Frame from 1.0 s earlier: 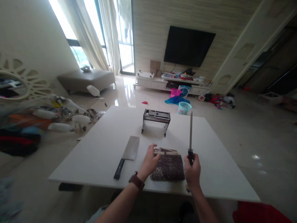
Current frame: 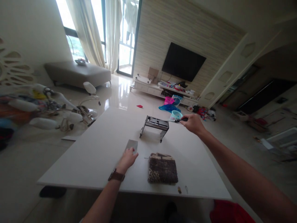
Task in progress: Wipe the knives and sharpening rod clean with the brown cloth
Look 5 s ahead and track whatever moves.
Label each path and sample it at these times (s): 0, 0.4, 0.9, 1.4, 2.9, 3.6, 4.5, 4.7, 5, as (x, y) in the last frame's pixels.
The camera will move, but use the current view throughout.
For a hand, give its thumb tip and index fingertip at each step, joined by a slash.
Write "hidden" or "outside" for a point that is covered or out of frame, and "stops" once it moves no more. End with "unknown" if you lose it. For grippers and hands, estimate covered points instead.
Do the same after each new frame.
sharpening rod with black handle: (173, 121) (170, 118) (165, 114) (157, 122) (160, 120) stops
cleaver with black handle: (131, 147) (129, 153) (129, 152) (128, 151) (127, 148) (175, 120) (176, 117) (175, 116) (171, 119)
left hand: (135, 154)/(132, 152) (126, 167)/(126, 160) (130, 168)/(129, 164) (135, 169)/(131, 163) (118, 152)/(111, 150) (172, 116)/(172, 110) (177, 113)/(179, 108) (176, 112)/(179, 108) (173, 115)/(175, 111)
right hand: (181, 121)/(180, 121) (178, 117)/(177, 117) (173, 108)/(173, 104) (161, 117)/(162, 114) (155, 158)/(154, 156) (147, 172)/(144, 169) (146, 174)/(143, 171) stops

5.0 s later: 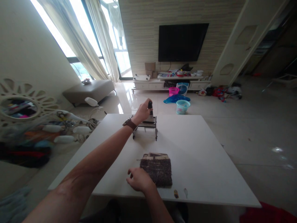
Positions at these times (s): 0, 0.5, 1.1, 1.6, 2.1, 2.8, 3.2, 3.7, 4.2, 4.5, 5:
cleaver with black handle: (150, 114) (151, 125) stops
left hand: (151, 110)/(153, 104) (153, 118)/(153, 114) (139, 148)/(141, 149) unknown
right hand: (128, 180)/(127, 176) (127, 180)/(126, 176) (140, 154)/(140, 157) (143, 150)/(135, 152) (140, 154)/(131, 162) (140, 152)/(133, 161) (146, 149)/(136, 151) (145, 149)/(136, 153) (141, 149)/(138, 149) (130, 153)/(130, 155) (123, 161)/(127, 157)

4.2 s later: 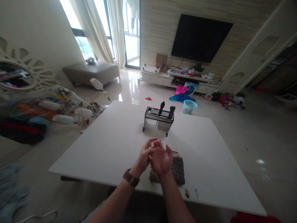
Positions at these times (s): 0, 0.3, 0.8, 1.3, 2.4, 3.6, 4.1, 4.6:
left hand: (154, 149)/(156, 140) (145, 142)/(146, 139) (148, 145)/(148, 144) (145, 142)/(144, 143) (159, 156)/(158, 140) (143, 154)/(142, 153) (144, 155)/(144, 153) (144, 159)/(145, 158)
right hand: (164, 144)/(158, 144) (149, 146)/(146, 148) (141, 154)/(144, 150) (142, 151)/(144, 149) (170, 144)/(163, 145) (161, 160)/(166, 155) (159, 158)/(165, 154) (165, 149)/(166, 149)

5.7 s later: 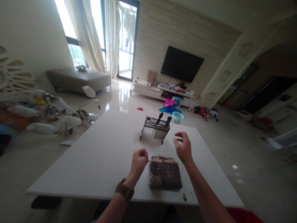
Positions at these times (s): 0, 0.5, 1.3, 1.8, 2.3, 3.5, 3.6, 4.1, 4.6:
brown patterned cloth: (165, 173) (165, 173) (165, 173) (165, 173) (165, 173) (164, 172) (164, 172) (174, 160) (177, 161)
sharpening rod with black handle: (159, 120) (158, 121) (165, 113) (171, 114) (156, 156) (155, 148) (155, 147) (164, 151) (171, 155)
small thin pick: (150, 162) (146, 163) hidden hidden (143, 175) hidden hidden hidden hidden
left hand: (145, 162)/(146, 159) (141, 163)/(142, 160) (145, 162)/(147, 159) (160, 174)/(162, 173) (161, 159)/(165, 164) (158, 173)/(154, 173) (156, 172)/(152, 172) (164, 170)/(161, 173) (171, 173)/(166, 178)
right hand: (174, 138)/(176, 136) (163, 118)/(161, 112) (171, 102)/(170, 98) (184, 105)/(179, 99) (168, 180)/(163, 174) unknown

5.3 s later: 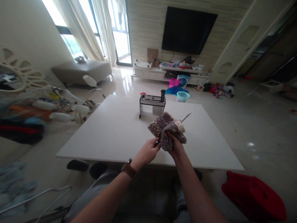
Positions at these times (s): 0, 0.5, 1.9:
brown patterned cloth: (174, 128) (177, 127) (162, 136)
sharpening rod with black handle: (183, 120) (163, 139) (177, 124)
left hand: (162, 143)/(163, 145) (158, 145)/(157, 149) (157, 143)/(159, 145)

